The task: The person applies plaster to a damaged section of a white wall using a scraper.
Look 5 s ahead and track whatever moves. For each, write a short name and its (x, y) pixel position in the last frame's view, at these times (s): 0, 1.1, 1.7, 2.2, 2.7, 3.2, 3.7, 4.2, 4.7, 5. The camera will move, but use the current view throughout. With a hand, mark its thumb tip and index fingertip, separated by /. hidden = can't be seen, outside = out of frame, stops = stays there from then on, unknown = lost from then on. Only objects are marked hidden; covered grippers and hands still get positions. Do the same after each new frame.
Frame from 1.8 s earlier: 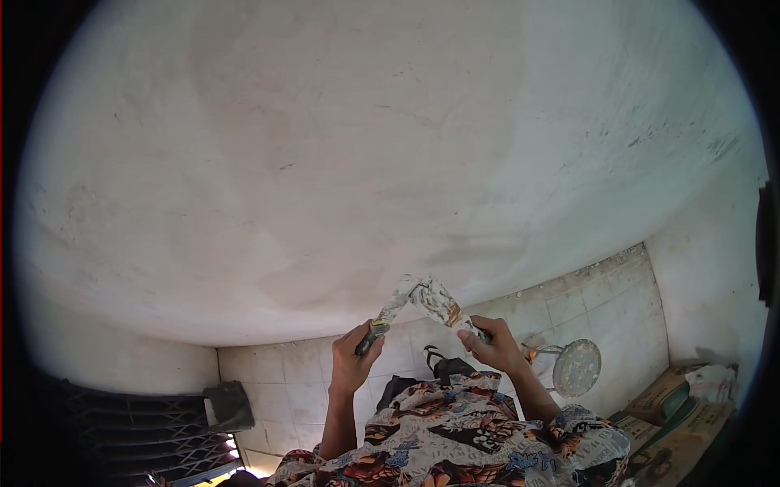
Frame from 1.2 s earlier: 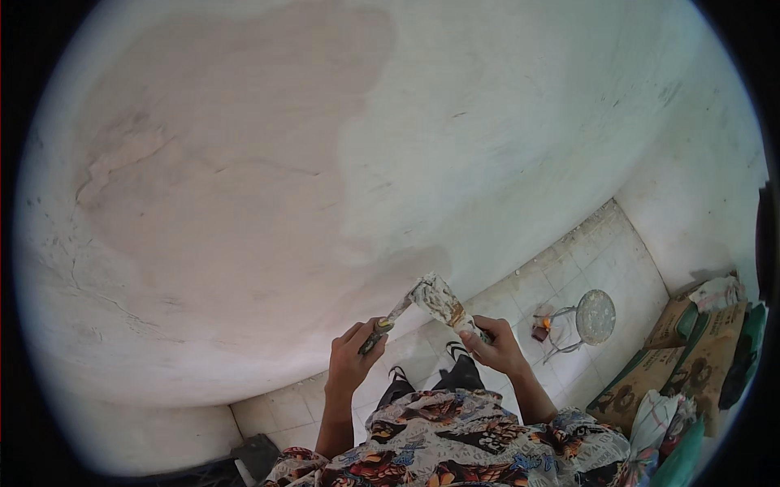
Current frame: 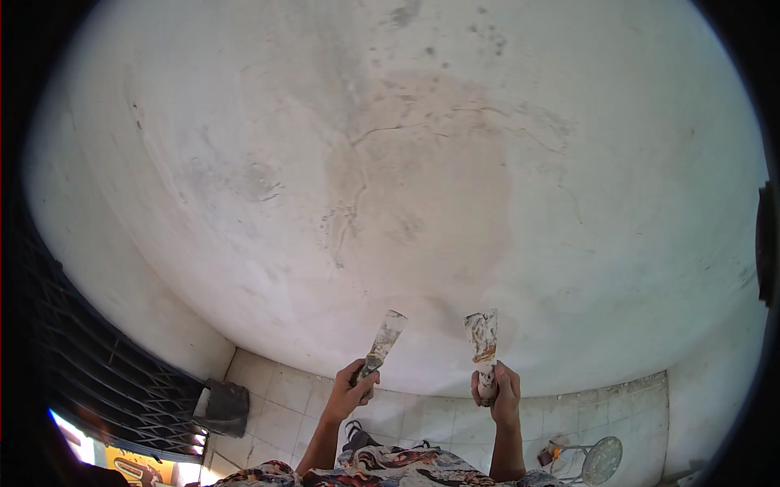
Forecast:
narrow scraper with dark handle: (379, 349) (369, 343) (367, 340) (368, 340) (367, 339) (371, 340) (368, 339) (368, 340) (373, 340) (366, 342)
wide scraper with white plaster-covered handle: (484, 354) (497, 334) (502, 267) (498, 251) (486, 255) (481, 261) (474, 279) (478, 290) (511, 211) (473, 305)
left hand: (375, 374)/(375, 376) (370, 363)/(370, 361) (367, 358)/(367, 353) (365, 359)/(366, 354) (364, 359)/(364, 355) (366, 359)/(368, 354) (363, 358)/(365, 355) (364, 358)/(366, 355) (368, 358)/(370, 356) (363, 360)/(364, 358)
right hand: (497, 366)/(480, 376) (510, 345)/(486, 339) (515, 291)/(503, 275) (498, 276)/(504, 259) (478, 282)/(480, 263) (476, 285)/(481, 261) (470, 305)/(477, 282) (477, 312)/(482, 291) (513, 229)/(513, 200) (478, 331)/(482, 309)

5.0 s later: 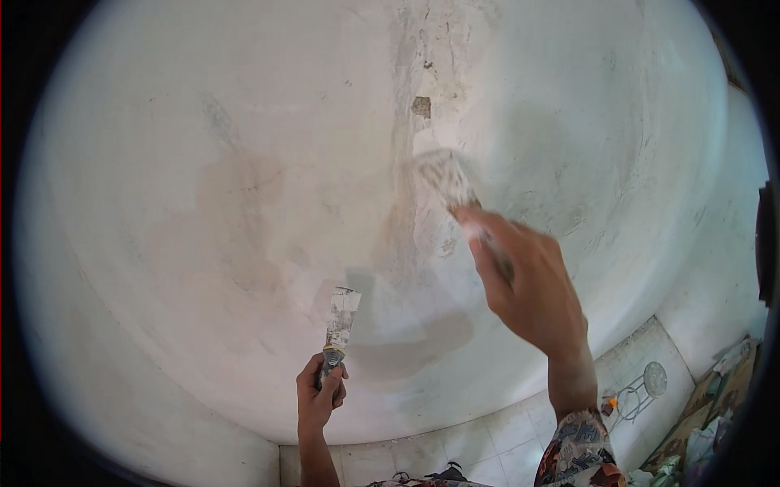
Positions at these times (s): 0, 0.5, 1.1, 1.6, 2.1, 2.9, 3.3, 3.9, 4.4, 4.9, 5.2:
narrow scraper with dark handle: (336, 341) (341, 354) (350, 383) (421, 377) (517, 352) (609, 337) (626, 312) (656, 319) (666, 364) (656, 380) (649, 386)
wide scraper with white plaster-covered handle: (462, 205) (404, 331) (397, 390) (449, 391) (545, 366) (646, 304) (646, 316) (674, 321) (678, 365) (666, 381) (659, 386)
left hand: (338, 367)/(339, 365) (333, 377)/(340, 376) (342, 399)/(350, 403) (411, 391)/(414, 397) (513, 365)/(510, 369) (605, 345)/(605, 337) (627, 320)/(626, 320) (654, 326)/(654, 326) (665, 368)/(664, 370) (657, 382)/(655, 387) (650, 388)/(648, 393)
right hand: (483, 242)/(476, 206) (407, 339)/(393, 360) (396, 400)/(404, 422) (452, 396)/(462, 417) (545, 375)/(542, 393) (649, 309)/(640, 321) (649, 318)/(642, 327) (676, 323)/(670, 329) (677, 366)/(673, 370) (665, 383)/(667, 384) (658, 390)/(660, 389)

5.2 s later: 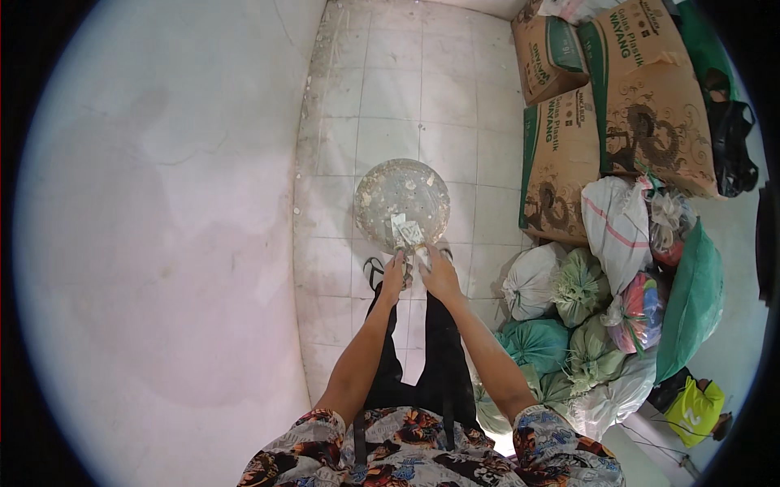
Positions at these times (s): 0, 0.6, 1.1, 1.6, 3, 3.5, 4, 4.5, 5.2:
right hand: (423, 265)/(427, 243) (421, 250)/(418, 237) (423, 254)/(421, 244) (416, 256)/(414, 242) (421, 257)/(420, 246) (416, 250)/(417, 238) (413, 249)/(415, 241) (411, 252)/(411, 244) (407, 251)/(405, 238)

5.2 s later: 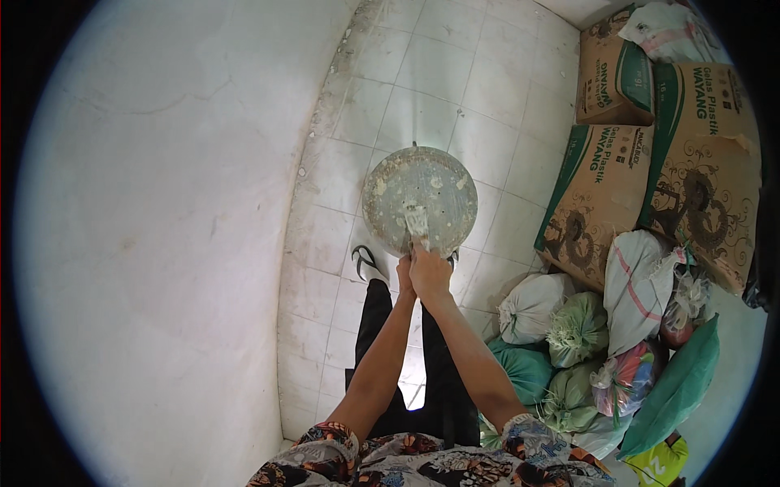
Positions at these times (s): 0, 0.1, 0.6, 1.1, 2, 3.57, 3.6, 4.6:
narrow scraper with dark handle: (411, 241) (410, 242) (412, 239) (416, 242) (411, 238) (413, 238) (412, 236) (430, 274)
right hand: (415, 257)/(416, 240) (417, 261)/(417, 245) (420, 270)/(419, 252) (425, 267)/(426, 252) (420, 260)/(424, 250) (421, 253)/(426, 239) (420, 251)/(426, 237) (426, 259)/(424, 255)

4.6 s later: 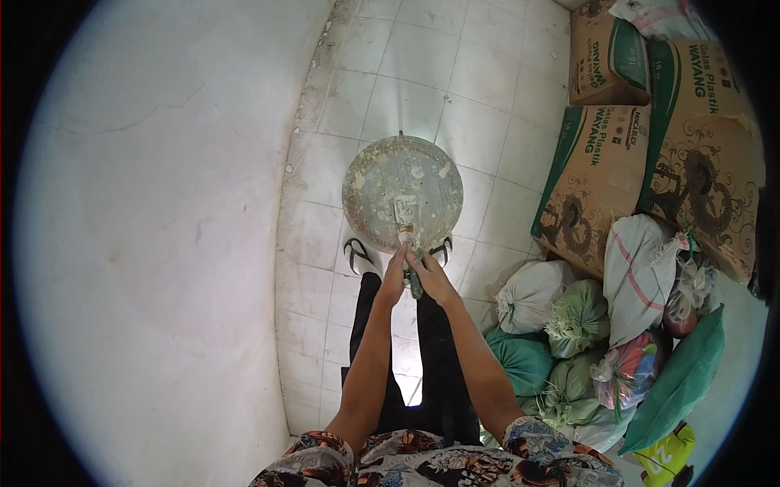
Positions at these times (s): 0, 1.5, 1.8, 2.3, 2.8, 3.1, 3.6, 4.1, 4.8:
narrow scraper with dark handle: (414, 268) (410, 233) (410, 236) (407, 238) (411, 226) (425, 248) (410, 238) (402, 242) (433, 244)
left hand: (401, 248)/(411, 247) (408, 252)/(416, 250) (409, 251)/(416, 249) (409, 254)/(416, 248) (411, 251)/(419, 252) (407, 249)/(413, 258) (408, 249)/(418, 256) (406, 255)/(411, 256) (400, 257)/(407, 265)
right hand: (409, 253)/(408, 248) (411, 249)/(412, 243) (409, 250)/(410, 241) (406, 252)/(409, 244) (411, 242)/(413, 229) (430, 260)/(430, 246) (413, 255)/(416, 253) (401, 257)/(405, 252) (434, 263)/(434, 248)

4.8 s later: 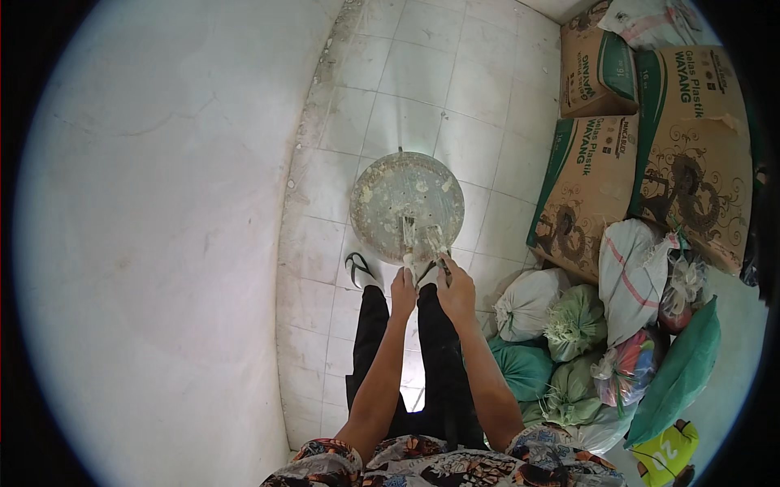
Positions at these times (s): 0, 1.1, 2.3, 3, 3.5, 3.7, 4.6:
narrow scraper with dark handle: (441, 253) (428, 250) (431, 239) (431, 256) (421, 245) (445, 265) (431, 246)
left hand: (408, 267)/(414, 275) (430, 268)/(427, 267) (439, 269)/(430, 267) (436, 272)/(426, 269) (428, 268)/(424, 267) (427, 270)/(425, 274) (433, 272)/(426, 268)
right hand: (442, 271)/(443, 257) (426, 266)/(427, 256) (431, 258)/(431, 251) (431, 273)/(429, 266) (420, 265)/(419, 256) (447, 285)/(445, 273) (432, 266)/(433, 253)

